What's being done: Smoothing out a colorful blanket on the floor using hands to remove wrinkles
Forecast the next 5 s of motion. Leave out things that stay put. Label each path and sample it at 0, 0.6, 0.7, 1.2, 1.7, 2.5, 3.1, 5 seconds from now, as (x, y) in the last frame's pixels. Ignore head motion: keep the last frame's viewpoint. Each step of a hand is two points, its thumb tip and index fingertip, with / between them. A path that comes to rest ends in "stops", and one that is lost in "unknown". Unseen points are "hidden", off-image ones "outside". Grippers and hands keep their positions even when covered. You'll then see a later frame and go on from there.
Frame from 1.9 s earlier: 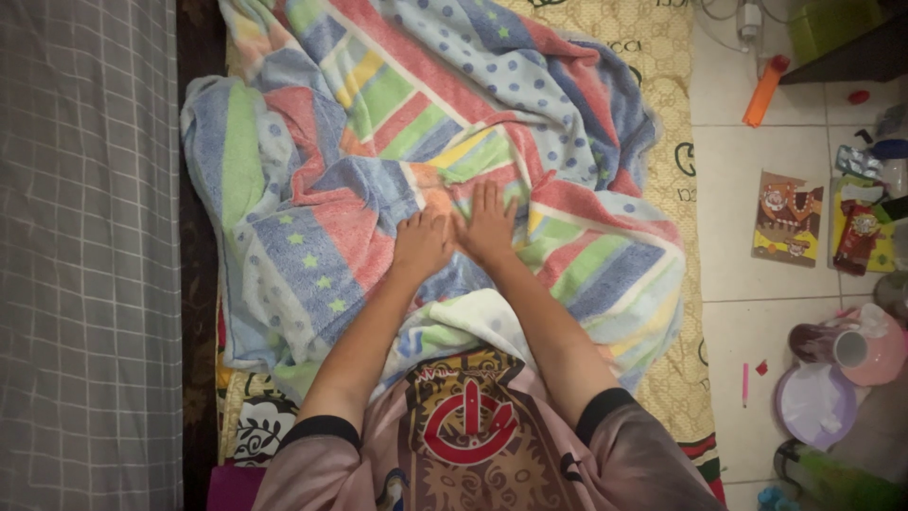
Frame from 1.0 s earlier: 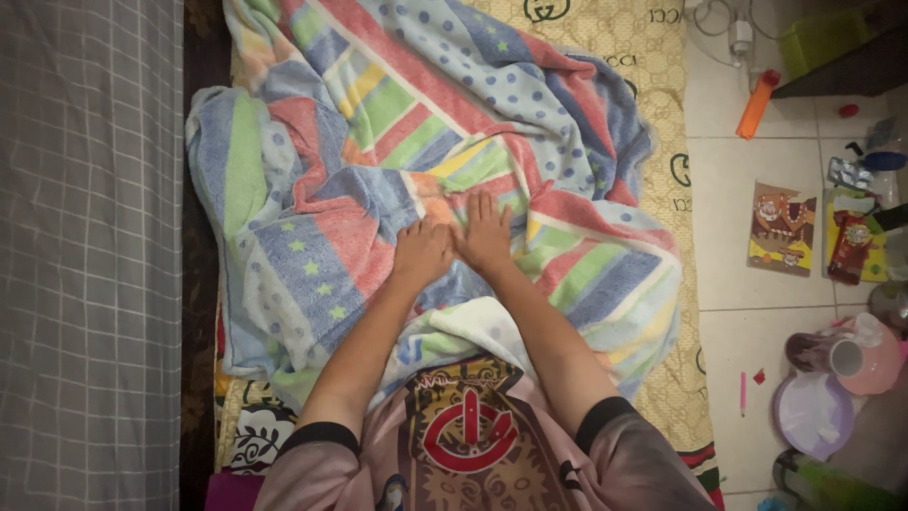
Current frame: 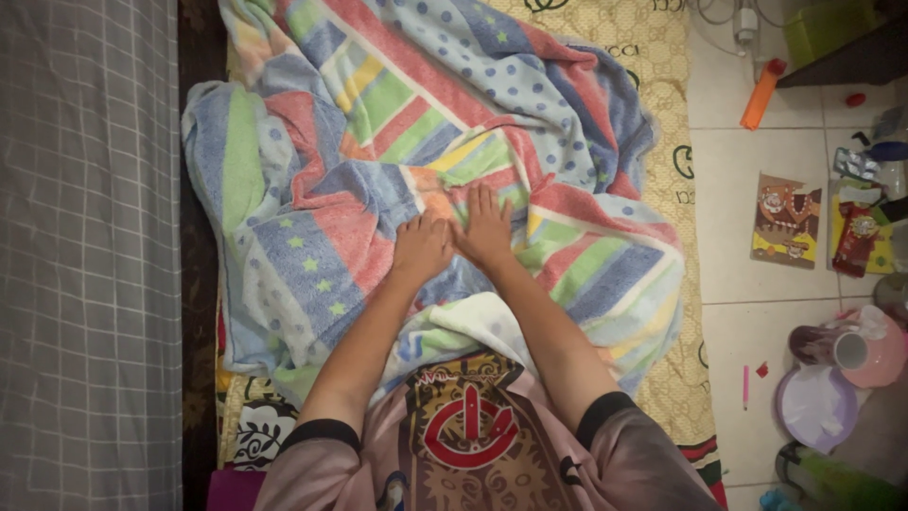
left hand: (451, 243)/(443, 224) (450, 244)/(442, 225) (451, 244)/(442, 226) (450, 245)/(442, 225) (450, 243)/(443, 225) (451, 245)/(442, 224) (451, 239)/(446, 202) (474, 254)/(460, 206)

